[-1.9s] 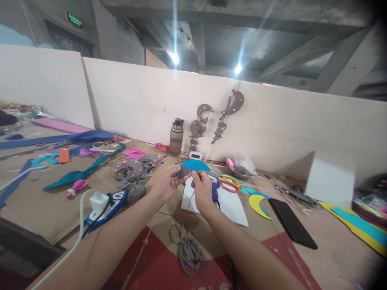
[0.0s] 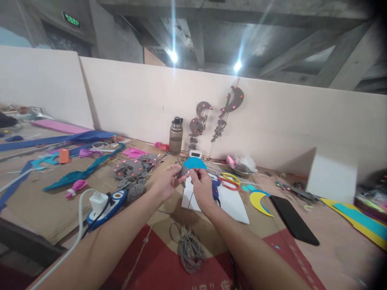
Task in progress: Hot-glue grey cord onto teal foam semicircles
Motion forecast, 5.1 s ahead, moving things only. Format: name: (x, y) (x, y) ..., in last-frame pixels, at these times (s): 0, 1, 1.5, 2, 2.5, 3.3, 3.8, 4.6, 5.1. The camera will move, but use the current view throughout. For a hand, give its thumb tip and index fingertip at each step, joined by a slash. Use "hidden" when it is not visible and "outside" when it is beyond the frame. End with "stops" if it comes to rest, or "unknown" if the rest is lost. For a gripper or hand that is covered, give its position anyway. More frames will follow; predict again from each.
teal foam crescent partly wrapped in grey cord: (192, 164) (178, 162) (181, 161) (182, 160) (179, 161) (173, 164) (177, 167) (179, 168) (177, 165)
blue hot glue gun: (216, 187) (216, 187) (216, 187) (216, 187) (216, 187) (216, 187) (221, 181) stops
left hand: (182, 167)/(181, 167) (185, 170)/(182, 172) (185, 168)/(180, 169) (184, 167)/(181, 170) (181, 167)/(177, 169) (177, 171)/(171, 173) (180, 173)/(176, 175) stops
right hand: (191, 170)/(189, 173) (191, 173)/(190, 169) (195, 169)/(192, 170) (195, 168)/(194, 172) (194, 170)/(192, 172) (219, 184)/(218, 183) (220, 187)/(222, 182) (215, 190)/(217, 184) (215, 187)/(214, 187)

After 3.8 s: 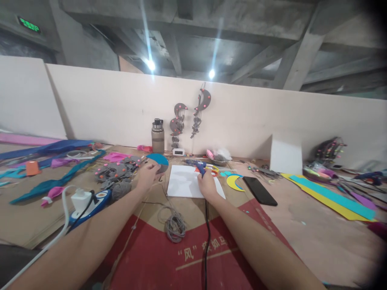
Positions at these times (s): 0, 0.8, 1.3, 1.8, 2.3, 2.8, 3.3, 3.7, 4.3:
teal foam crescent partly wrapped in grey cord: (160, 160) (161, 162) (160, 159) (163, 157) (163, 156) (155, 149) (159, 152) stops
blue hot glue gun: (199, 167) (198, 165) (198, 165) (194, 165) (189, 160) (172, 156) (173, 159) stops
left hand: (163, 165)/(159, 168) (164, 166)/(162, 168) (162, 163)/(161, 167) (164, 161)/(164, 164) (165, 161)/(164, 164) (160, 155)/(159, 158) (162, 158)/(162, 161) stops
right hand: (200, 175)/(202, 171) (195, 177)/(197, 172) (195, 174)/(196, 175) (193, 174)/(194, 174) (189, 171)/(187, 170) (175, 168)/(175, 168) (175, 171)/(175, 170) stops

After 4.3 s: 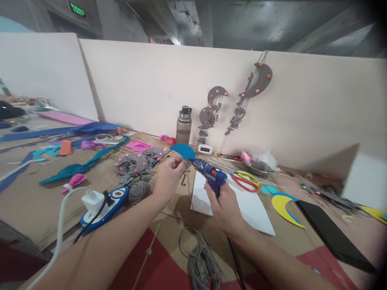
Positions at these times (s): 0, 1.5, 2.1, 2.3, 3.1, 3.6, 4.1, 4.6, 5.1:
teal foam crescent partly wrapped in grey cord: (185, 152) (189, 152) (200, 162) (199, 163) stops
blue hot glue gun: (211, 173) (224, 182) hidden hidden hidden hidden hidden hidden hidden
left hand: (188, 162)/(188, 164) (190, 162)/(190, 162) (198, 171)/(199, 171) (201, 172)/(199, 173) (205, 174)/(202, 174) (201, 172)/(201, 171) stops
right hand: (208, 184)/(206, 180) (224, 180)/(232, 188) (205, 176)/(208, 178) (211, 175)/(211, 178) (213, 174)/(212, 176) (212, 174)/(214, 178) stops

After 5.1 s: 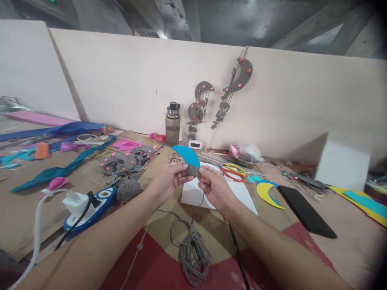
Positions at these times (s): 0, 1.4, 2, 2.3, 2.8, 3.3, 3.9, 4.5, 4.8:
teal foam crescent partly wrapped in grey cord: (189, 158) (192, 158) (202, 165) (202, 164) (184, 153) (166, 143) (175, 146) (181, 159) (184, 155)
blue hot glue gun: hidden hidden (219, 175) (219, 175) (219, 175) (219, 175) (215, 165) (203, 164) (201, 167)
left hand: (189, 166)/(189, 165) (198, 178)/(191, 171) (196, 172)/(192, 173) (195, 170)/(192, 168) (179, 158)/(177, 160) (160, 151)/(162, 152) (170, 153)/(170, 153) (181, 163)/(178, 164) (180, 162)/(176, 163)
right hand: (200, 169)/(202, 172) (201, 169)/(202, 172) (197, 174)/(196, 174) (197, 174)/(197, 175) (191, 178)/(187, 178) (226, 160)/(215, 182) (215, 174)/(217, 172) (200, 177)/(198, 175) (197, 178)/(196, 174)

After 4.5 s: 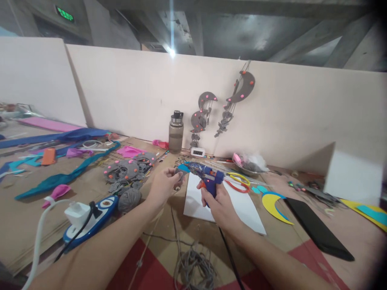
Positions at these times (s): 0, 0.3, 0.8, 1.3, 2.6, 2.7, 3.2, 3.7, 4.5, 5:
teal foam crescent partly wrapped in grey cord: (184, 168) (188, 164) (191, 165) (189, 166) (188, 164) (188, 164) (186, 161) (183, 158) (191, 163) (189, 159)
blue hot glue gun: (207, 175) (205, 178) (204, 179) (203, 180) (204, 180) (204, 180) (206, 179) (210, 175) (220, 190) (220, 190)
left hand: (185, 172)/(181, 173) (183, 171)/(179, 172) (186, 172)/(182, 174) (184, 173)/(182, 175) (182, 171)/(180, 172) (182, 171)/(180, 172) (180, 169)/(179, 169) (178, 164)/(176, 166) (183, 170)/(182, 169) (179, 164)/(178, 165)
right hand: (203, 187)/(201, 185) (200, 189)/(199, 184) (200, 190)/(199, 188) (200, 191)/(198, 187) (201, 189)/(199, 185) (201, 189)/(199, 185) (201, 189)/(201, 184) (206, 183)/(207, 183) (190, 176)/(195, 171) (189, 169)/(187, 170)

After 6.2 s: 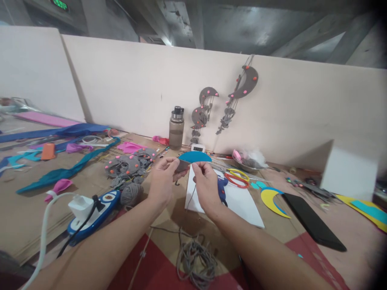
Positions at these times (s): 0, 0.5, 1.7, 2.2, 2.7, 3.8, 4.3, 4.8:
teal foam crescent partly wrapped in grey cord: (193, 158) (195, 157) (194, 158) (194, 155) (195, 155) (178, 159) (180, 157) (177, 154)
left hand: (181, 160)/(178, 162) (181, 162)/(180, 163) (182, 162)/(180, 163) (179, 159)/(183, 160) (180, 158)/(182, 159) (188, 168)/(184, 170) (187, 165)/(181, 167) (180, 160)/(174, 166)

